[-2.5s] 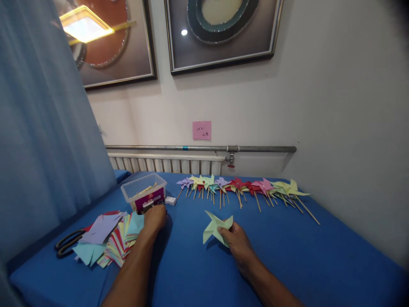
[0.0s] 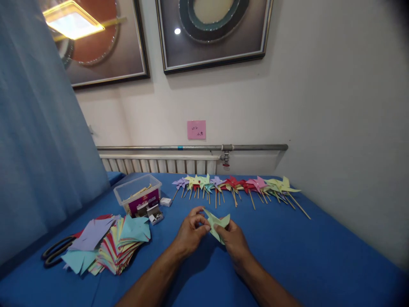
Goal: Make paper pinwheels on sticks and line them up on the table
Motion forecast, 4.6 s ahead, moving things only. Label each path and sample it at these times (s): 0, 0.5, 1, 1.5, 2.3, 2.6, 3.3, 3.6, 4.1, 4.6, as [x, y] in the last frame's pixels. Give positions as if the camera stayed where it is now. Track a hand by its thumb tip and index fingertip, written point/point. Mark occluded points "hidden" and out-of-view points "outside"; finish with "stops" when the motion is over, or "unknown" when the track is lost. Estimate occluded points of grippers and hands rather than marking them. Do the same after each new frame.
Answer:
light green paper pinwheel: [217, 224] [215, 227] [213, 227] [213, 227] [213, 227] [213, 228] [212, 224] [210, 227] stops
left hand: [208, 228]/[209, 229] [207, 226]/[209, 230] [207, 227]/[208, 230] [205, 227]/[207, 229] [206, 228]/[207, 229] [207, 227]/[207, 229] [207, 220]/[203, 221] [210, 222]/[204, 226] [212, 229]/[210, 227] [211, 228]/[208, 227]
right hand: [213, 223]/[216, 221] [210, 224]/[212, 223] [208, 225]/[210, 224] [207, 224]/[207, 224] [207, 224]/[207, 225] [207, 225]/[208, 225] [210, 222]/[209, 219] [208, 224]/[209, 219] stops

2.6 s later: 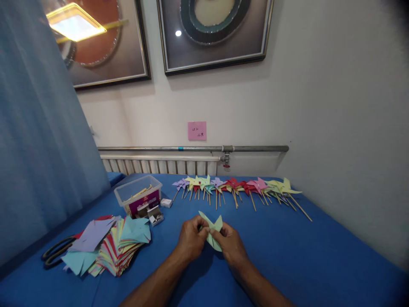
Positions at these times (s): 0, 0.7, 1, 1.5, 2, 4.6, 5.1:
left hand: [207, 229]/[207, 230] [207, 221]/[203, 223] [210, 224]/[204, 228] [212, 230]/[210, 229] [211, 230]/[208, 229] [149, 176]/[150, 179] [190, 205]/[186, 207]

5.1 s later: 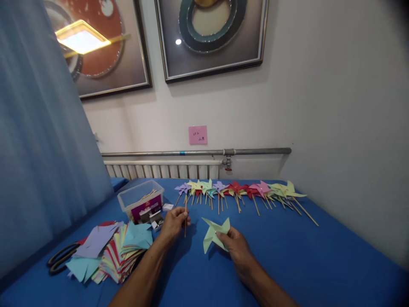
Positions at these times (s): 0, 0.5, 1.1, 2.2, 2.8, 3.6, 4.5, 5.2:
light green paper pinwheel: [215, 233] [214, 234] [216, 230] [218, 229] [218, 231] [218, 229] [219, 228] [230, 222]
thin wooden stick: [186, 217] [188, 220] [205, 228] hidden hidden hidden hidden [213, 232]
left hand: [191, 210]/[187, 212] [193, 214]/[190, 216] [202, 230]/[200, 236] [203, 235]/[205, 242] [204, 234]/[206, 241] [204, 235]/[206, 243] [205, 236]/[207, 243] [201, 236]/[204, 238]
right hand: [214, 230]/[213, 228] [212, 230]/[212, 228] [215, 228]/[215, 225] [215, 228]/[217, 226] [214, 228]/[217, 226] [216, 227]/[218, 225] [217, 228]/[219, 225] [228, 221]/[229, 219]

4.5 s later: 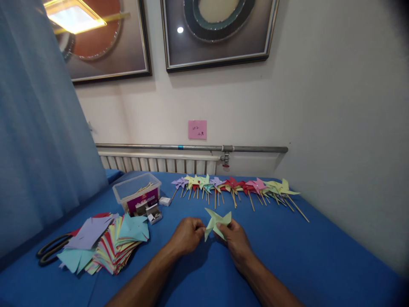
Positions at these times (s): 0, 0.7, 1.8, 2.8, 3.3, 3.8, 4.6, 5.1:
light green paper pinwheel: [217, 223] [227, 216] [215, 195] [219, 191] [219, 189] [244, 176] [241, 180] [242, 181]
thin wooden stick: hidden [210, 226] [201, 212] [214, 213] [218, 213] [247, 192] [245, 195] [246, 197]
left hand: [203, 229]/[204, 236] [198, 230]/[201, 231] [195, 222]/[194, 224] [209, 229]/[210, 232] [211, 236]/[213, 229] [212, 241]/[215, 238] [215, 249]/[218, 248] [209, 237]/[211, 239]
right hand: [214, 222]/[216, 219] [226, 216]/[227, 214] [232, 208]/[232, 214] [211, 225]/[213, 230] [217, 222]/[217, 227] [248, 201]/[245, 205] [249, 200]/[248, 204] [229, 194]/[229, 199]

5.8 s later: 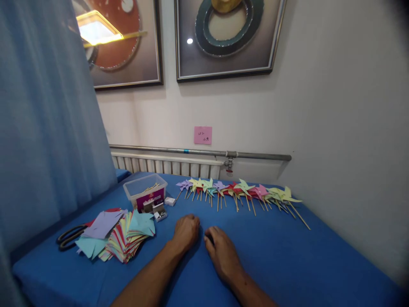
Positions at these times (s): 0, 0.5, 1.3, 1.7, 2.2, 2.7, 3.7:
light blue slit paper square: [141, 223] [141, 223] [144, 222] [151, 212] [216, 219] [211, 223] [208, 228]
left hand: [196, 224]/[197, 227] [177, 213]/[178, 216] [142, 227]/[144, 228] [148, 215]/[150, 212] [212, 211]/[207, 218] [209, 215]/[202, 221] [208, 215]/[206, 218]
right hand: [206, 237]/[204, 240] [203, 235]/[200, 237] [203, 236]/[201, 239] [202, 233]/[199, 236] [214, 217]/[212, 216] [212, 218]/[209, 218] [213, 217]/[214, 223]

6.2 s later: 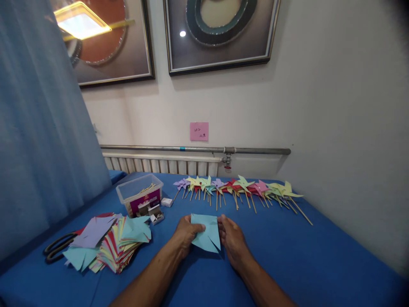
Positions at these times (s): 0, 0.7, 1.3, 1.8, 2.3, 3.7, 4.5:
light blue slit paper square: [206, 232] [207, 231] [212, 225] [213, 224] [212, 226] [212, 227] [210, 229]
left hand: [206, 227]/[204, 220] [209, 225]/[206, 220] [206, 218]/[201, 220] [202, 219]/[199, 218] [203, 219]/[199, 217] [205, 225]/[204, 225] [209, 222]/[202, 227]
right hand: [218, 214]/[216, 224] [207, 224]/[205, 221] [210, 220]/[210, 220] [213, 218]/[213, 218] [212, 219]/[211, 219] [209, 223]/[209, 220] [208, 225]/[207, 222]

